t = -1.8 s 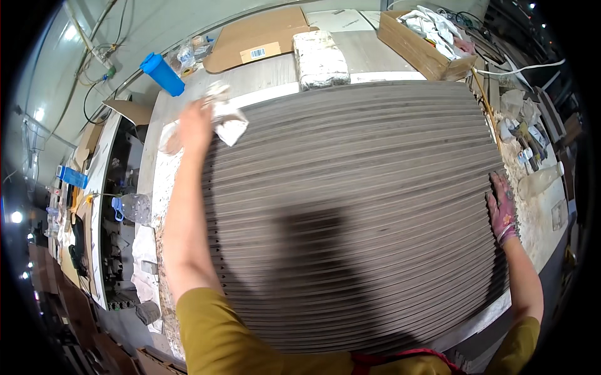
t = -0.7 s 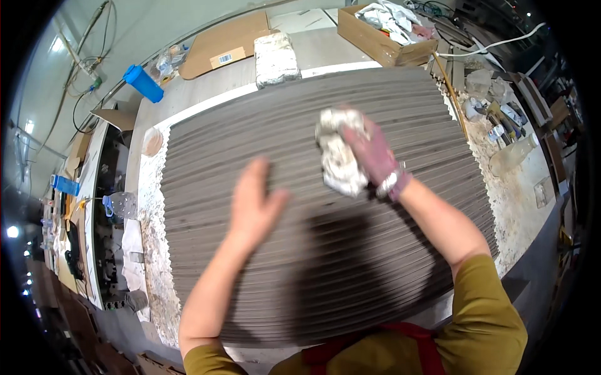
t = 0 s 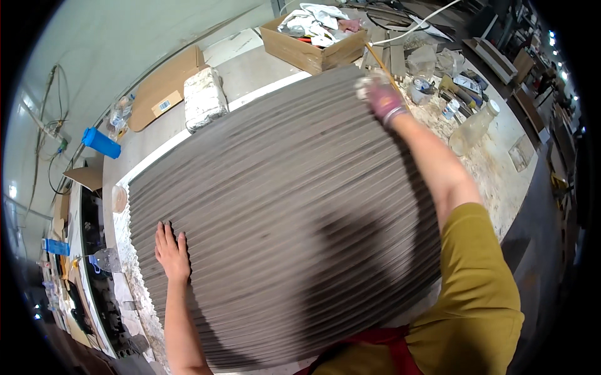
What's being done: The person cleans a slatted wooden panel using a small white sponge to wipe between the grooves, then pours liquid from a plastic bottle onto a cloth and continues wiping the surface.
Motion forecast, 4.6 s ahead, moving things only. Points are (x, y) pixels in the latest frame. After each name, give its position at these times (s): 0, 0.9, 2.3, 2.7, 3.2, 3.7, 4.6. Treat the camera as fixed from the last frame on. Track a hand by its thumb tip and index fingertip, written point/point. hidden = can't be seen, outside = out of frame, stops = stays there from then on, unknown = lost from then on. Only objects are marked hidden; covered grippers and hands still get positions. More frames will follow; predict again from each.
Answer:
stained white cloth: (368, 87) (355, 65) (470, 184) stops
grey-brown slatted wooden panel: (286, 214) (286, 214) (286, 214) (303, 212) (295, 220) (286, 219) (294, 229)
left hand: (181, 236)/(166, 224) (174, 240)/(161, 228) (175, 211)/(159, 197) (176, 144)/(163, 135) (194, 156)/(186, 163) (194, 177)/(186, 164) (261, 356)/(242, 337)
right hand: (366, 90)/(365, 87) (365, 68)/(364, 68) (374, 344)/(368, 339) (334, 346)/(343, 346) (320, 329)/(332, 322) (331, 334)/(326, 321) (369, 313)/(364, 306)

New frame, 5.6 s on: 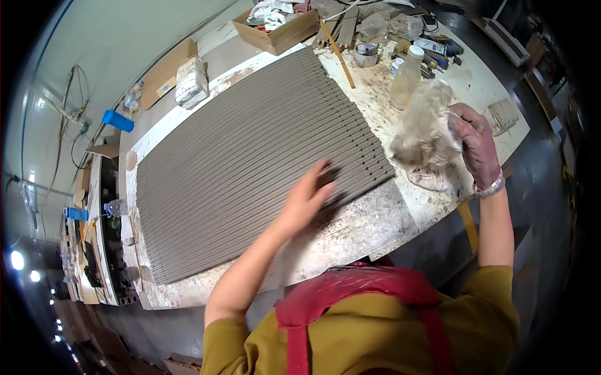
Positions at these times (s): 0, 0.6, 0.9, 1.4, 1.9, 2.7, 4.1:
stained white cloth: (424, 133) (393, 156) (436, 184) (395, 153) (395, 172) (432, 29) (426, 158)
clear plastic bottle with white cap: (406, 78) (406, 78) (406, 78) (406, 78) (406, 78) (406, 78) (409, 107)
left hand: (333, 186)/(326, 162) (421, 108)/(405, 109) (497, 134)/(473, 140) (383, 117)/(400, 127) (393, 131)/(392, 129) (381, 103)/(376, 88) (384, 92)/(409, 89)
right hand: (452, 120)/(444, 119) (502, 153)/(501, 128) (444, 157)/(426, 146) (423, 159)/(415, 146) (414, 168)/(408, 164) (427, 49)/(426, 25) (453, 154)/(441, 139)

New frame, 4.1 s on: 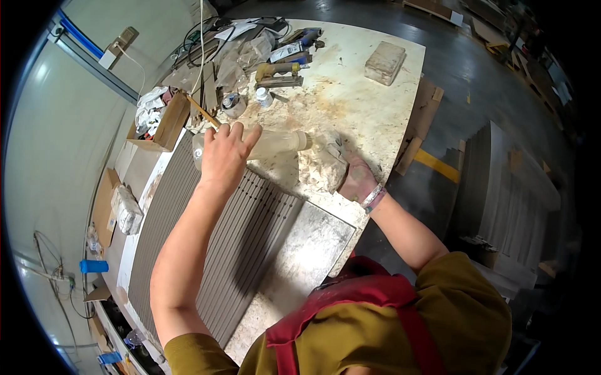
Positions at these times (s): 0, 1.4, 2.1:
stained white cloth: (322, 164) (346, 115) (217, 194)
clear plastic bottle with white cap: (263, 144) (278, 104) (268, 120)
left hand: (237, 147)/(256, 127) (293, 123)/(264, 108) (171, 280)/(161, 276)
right hand: (343, 144)/(323, 139) (362, 118)/(356, 103) (219, 200)/(217, 195)

